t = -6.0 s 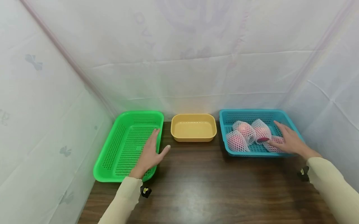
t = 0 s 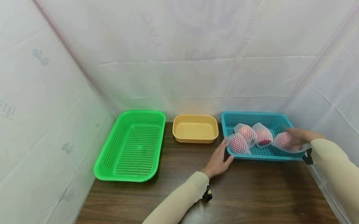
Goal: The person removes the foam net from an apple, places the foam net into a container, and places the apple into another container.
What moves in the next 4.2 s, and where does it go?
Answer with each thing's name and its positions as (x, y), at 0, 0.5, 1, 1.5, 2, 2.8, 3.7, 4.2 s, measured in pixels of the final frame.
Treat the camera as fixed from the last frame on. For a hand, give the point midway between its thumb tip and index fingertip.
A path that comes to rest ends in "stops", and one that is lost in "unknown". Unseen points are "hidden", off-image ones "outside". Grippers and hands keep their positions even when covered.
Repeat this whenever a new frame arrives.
red apple: hidden hidden hidden (285, 133) (283, 132) (271, 133) (251, 132) (238, 132)
white foam net: hidden hidden hidden (283, 133) (281, 132) (268, 133) (249, 132) (236, 132)
left hand: (227, 149) (227, 149) (227, 149) (226, 148) (223, 146) (218, 143) (208, 140) (200, 139)

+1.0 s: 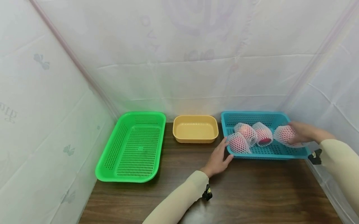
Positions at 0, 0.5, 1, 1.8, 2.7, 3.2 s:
red apple: hidden (285, 132) (283, 131) (271, 132) (251, 131) (238, 131)
white foam net: hidden (283, 132) (281, 131) (268, 132) (249, 131) (236, 131)
left hand: (227, 148) (227, 147) (224, 145) (219, 143) (208, 140) (201, 139)

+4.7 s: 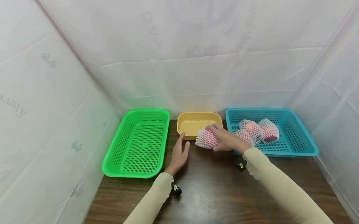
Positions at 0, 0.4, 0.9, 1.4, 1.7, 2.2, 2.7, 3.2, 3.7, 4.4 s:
red apple: (209, 139) (203, 143) (199, 148) (198, 150) (198, 150) (197, 150) (195, 150) (194, 148) (195, 148) (197, 147)
white foam net: (207, 139) (201, 143) (197, 148) (197, 150) (196, 150) (196, 150) (194, 150) (193, 148) (195, 148) (197, 147)
left hand: (182, 137) (178, 139) (176, 140) (175, 140) (175, 141) (175, 142) (176, 143) (175, 143) (174, 146) (182, 149)
right hand: (205, 140) (199, 143) (195, 149) (194, 150) (194, 149) (194, 150) (193, 149) (193, 149) (196, 147) (201, 147)

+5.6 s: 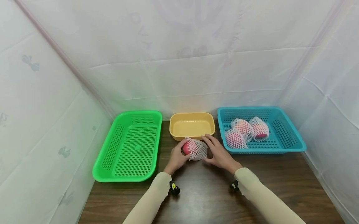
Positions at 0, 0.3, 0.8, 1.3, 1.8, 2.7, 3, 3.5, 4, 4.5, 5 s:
red apple: (190, 149) (189, 149) (188, 149) (186, 150) (184, 150) (181, 151) (177, 154) (178, 154) stops
white foam net: (196, 149) (197, 149) (195, 149) (193, 149) (190, 150) (188, 150) (189, 149) (190, 147) (195, 140) (192, 131) (189, 124)
left hand: (185, 147) (185, 148) (183, 149) (182, 150) (180, 151) (176, 151) stops
right hand: (198, 148) (198, 149) (196, 149) (194, 149) (192, 149) (193, 148) (194, 146) (194, 142) (196, 133) (194, 130) (191, 126)

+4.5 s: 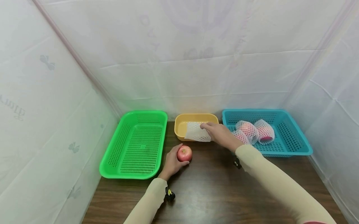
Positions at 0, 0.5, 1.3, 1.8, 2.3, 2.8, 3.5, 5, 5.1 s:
white foam net: (197, 131) (193, 124) (189, 119) (186, 120) (184, 122) (185, 124) (189, 125) stops
right hand: (199, 130) (196, 126) (189, 122) (186, 122) (183, 125) (183, 129) (186, 128) (186, 132) (186, 132)

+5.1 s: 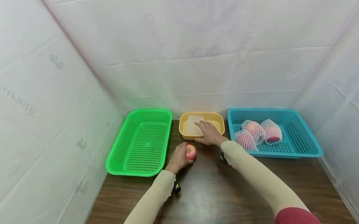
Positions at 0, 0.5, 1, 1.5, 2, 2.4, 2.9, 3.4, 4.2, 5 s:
red apple: (190, 152) (190, 153) (189, 153) (187, 149) (183, 144) (178, 140) (170, 137) (161, 134) (151, 135) (142, 135)
left hand: (186, 154) (186, 154) (186, 153) (184, 151) (180, 144) (175, 141) (167, 136) (159, 134) (148, 135) (138, 135)
right hand: (191, 131) (191, 135) (192, 137) (191, 139) (188, 141) (184, 142) (177, 143) (169, 143) (161, 143) (159, 144)

